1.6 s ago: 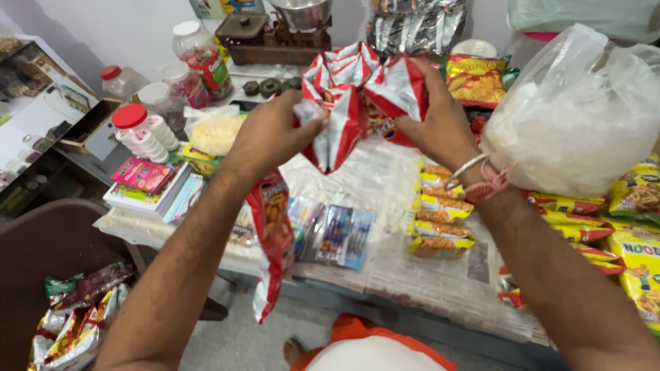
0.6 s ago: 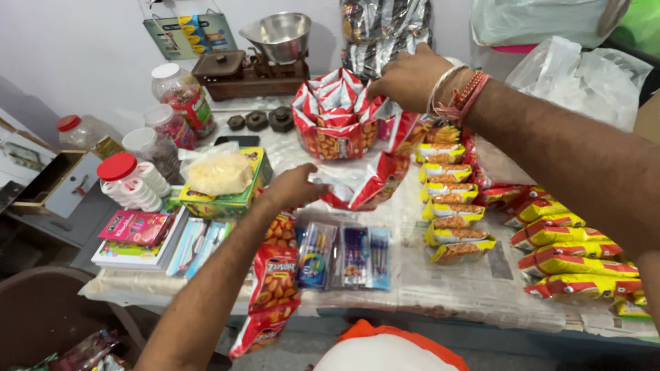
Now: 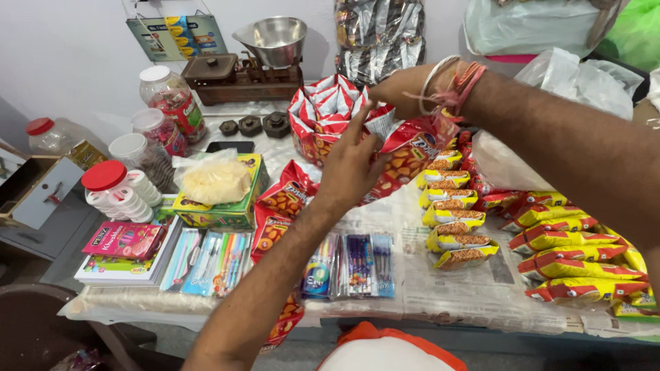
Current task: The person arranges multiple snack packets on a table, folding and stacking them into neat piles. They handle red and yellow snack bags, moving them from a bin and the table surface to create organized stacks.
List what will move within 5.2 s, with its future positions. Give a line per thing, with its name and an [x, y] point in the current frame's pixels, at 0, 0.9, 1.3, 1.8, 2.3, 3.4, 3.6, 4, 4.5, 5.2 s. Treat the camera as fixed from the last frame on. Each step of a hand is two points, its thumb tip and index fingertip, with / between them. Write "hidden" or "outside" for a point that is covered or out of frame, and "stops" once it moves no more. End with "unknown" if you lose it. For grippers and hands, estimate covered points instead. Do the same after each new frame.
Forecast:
strip of red Chipsez packets: [307, 188] [330, 187] [332, 187] [319, 177] [318, 153] [301, 166] [308, 164] [306, 155] [305, 156] [331, 127]
left hand: [389, 158]/[378, 142] [356, 145]/[356, 142] [357, 145]/[344, 148] [338, 116]/[339, 122] [308, 76]/[312, 79] [272, 131]/[289, 111] [283, 140]/[298, 124] [278, 126]/[299, 123] [290, 108]/[306, 116] [309, 80]/[313, 87]
right hand: [396, 120]/[372, 106] [408, 118]/[403, 118] [414, 112]/[408, 123] [422, 120]/[449, 79] [359, 114]/[377, 50] [337, 89]/[342, 67] [346, 80]/[335, 75] [360, 100]/[357, 75] [354, 166]/[330, 107] [361, 108]/[399, 50]

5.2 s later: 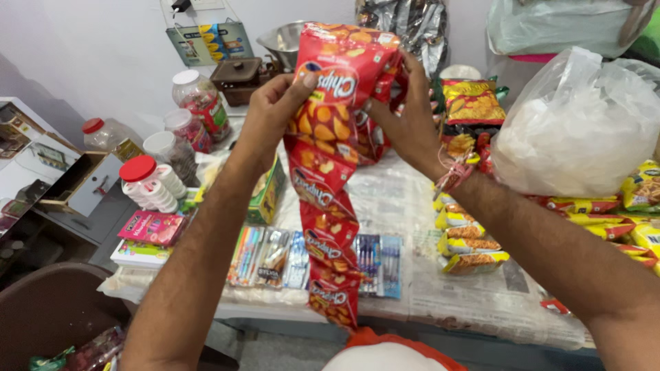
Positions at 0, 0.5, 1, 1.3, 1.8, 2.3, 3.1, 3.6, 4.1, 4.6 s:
strip of red Chipsez packets: [332, 124] [346, 128] [359, 194] [365, 211] [357, 208] [359, 211] [362, 202] [362, 195] [361, 192] [364, 186]
left hand: [308, 79]/[316, 85] [320, 111]/[325, 103] [330, 146]/[347, 158] [327, 174]/[336, 184] [318, 174]/[315, 168] [366, 212]/[368, 191] [359, 204]/[370, 186] [339, 180]/[331, 178] [344, 173]/[336, 170] [348, 170]/[340, 166]
right hand: [362, 106]/[401, 49] [387, 82]/[372, 97] [386, 159]/[408, 155] [377, 182]/[382, 178] [371, 226]/[378, 200] [395, 240]/[381, 211] [405, 194]/[414, 176] [391, 181]/[404, 180] [382, 183]/[385, 179] [384, 176]/[389, 172]

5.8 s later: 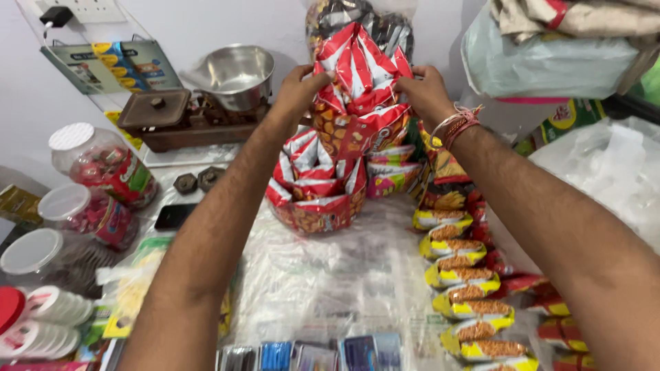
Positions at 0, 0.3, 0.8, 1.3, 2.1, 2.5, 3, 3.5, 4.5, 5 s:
strip of red Chipsez packets: [361, 91] [374, 90] [369, 120] [372, 117] [375, 122] stops
left hand: [328, 78]/[315, 72] [349, 67]/[342, 67] [358, 98]/[351, 97] [347, 95]/[321, 89] [384, 187]/[379, 153] [351, 300]/[343, 262] outside outside outside outside
right hand: [397, 84]/[404, 74] [411, 67]/[414, 62] [393, 105]/[400, 98] [396, 97]/[414, 76] [380, 178]/[380, 147] [345, 294]/[337, 257] outside outside outside outside

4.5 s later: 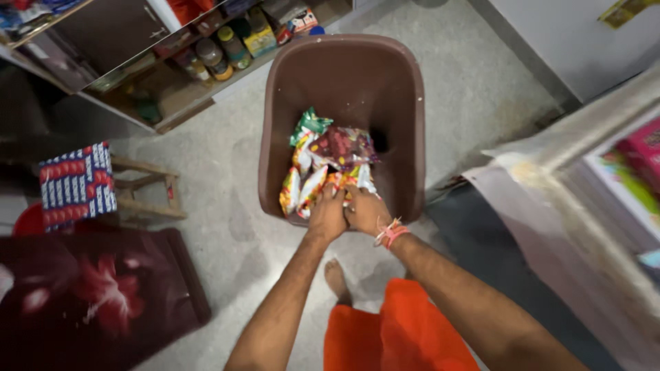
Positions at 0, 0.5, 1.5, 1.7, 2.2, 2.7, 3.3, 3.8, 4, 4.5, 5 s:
strip of yellow and red snack packets: [322, 183] [341, 204] [326, 203] [335, 180] [426, 187] outside outside outside outside outside outside
left hand: [343, 216]/[342, 189] [325, 198]/[317, 182] [317, 207]/[308, 196] [320, 191]/[313, 177] [409, 242]/[411, 206] outside outside outside outside outside outside
right hand: [346, 209]/[347, 187] [350, 213]/[365, 197] [353, 206]/[374, 190] [361, 193]/[383, 171] [499, 275]/[579, 259] outside outside outside outside outside outside

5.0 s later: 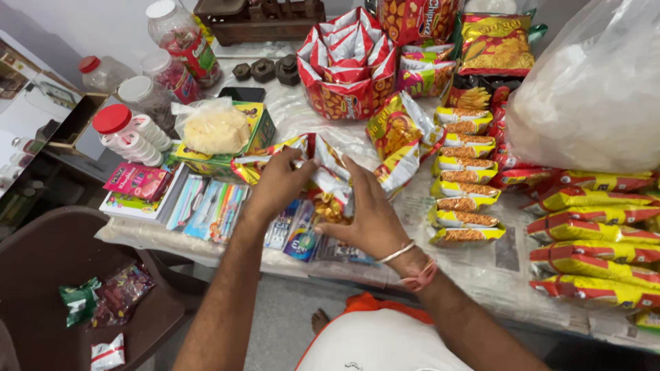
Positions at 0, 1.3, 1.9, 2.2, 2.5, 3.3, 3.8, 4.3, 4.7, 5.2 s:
strip of yellow and red snack packets: [332, 175] [343, 184] [344, 177] [343, 176] [343, 177] [343, 187] [328, 187] [313, 210] [302, 215] [313, 204]
left hand: [313, 164]/[308, 162] [346, 180]/[320, 166] [333, 155]/[311, 157] [329, 149]/[306, 156] [330, 158]/[304, 163] [309, 207]/[313, 167] [268, 201]/[270, 191] [222, 235]/[235, 232] [228, 246]/[241, 233] [282, 242]/[274, 209]
right hand: [321, 230]/[344, 163] [405, 154]/[404, 154] [414, 160]/[400, 170] [410, 170]/[403, 172] [406, 164]/[396, 168] [361, 205]/[366, 171] [345, 228]/[356, 193] [338, 255]/[330, 214] [312, 227]/[320, 204] [312, 210]/[301, 198]

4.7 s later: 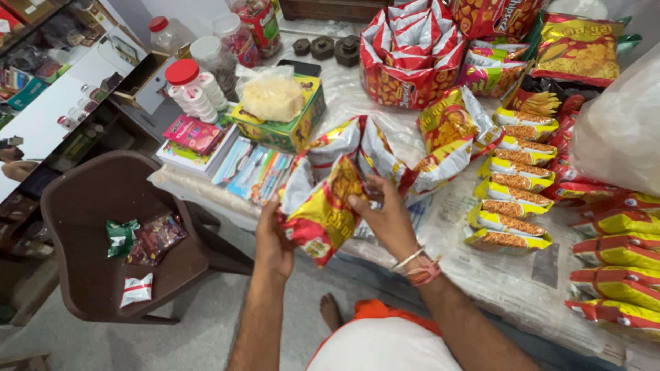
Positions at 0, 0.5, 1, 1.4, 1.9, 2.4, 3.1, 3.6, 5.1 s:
strip of yellow and red snack packets: [345, 185] [361, 175] [366, 172] [365, 173] [364, 174] [362, 175] [344, 172] [310, 153] [354, 137]
left hand: [273, 201]/[285, 193] [327, 204]/[322, 174] [320, 184]/[318, 166] [317, 178]/[334, 168] [320, 179]/[346, 172] [312, 169]/[340, 161] [271, 160]/[292, 144] [233, 128]/[261, 109] [300, 80]/[319, 80]
right hand: [354, 199]/[365, 179] [361, 179]/[349, 169] [368, 176]/[355, 160] [379, 190]/[367, 165] [351, 190]/[388, 145] [344, 195]/[384, 149] [387, 170]/[412, 123] [417, 178]/[402, 152] [368, 174]/[412, 98]

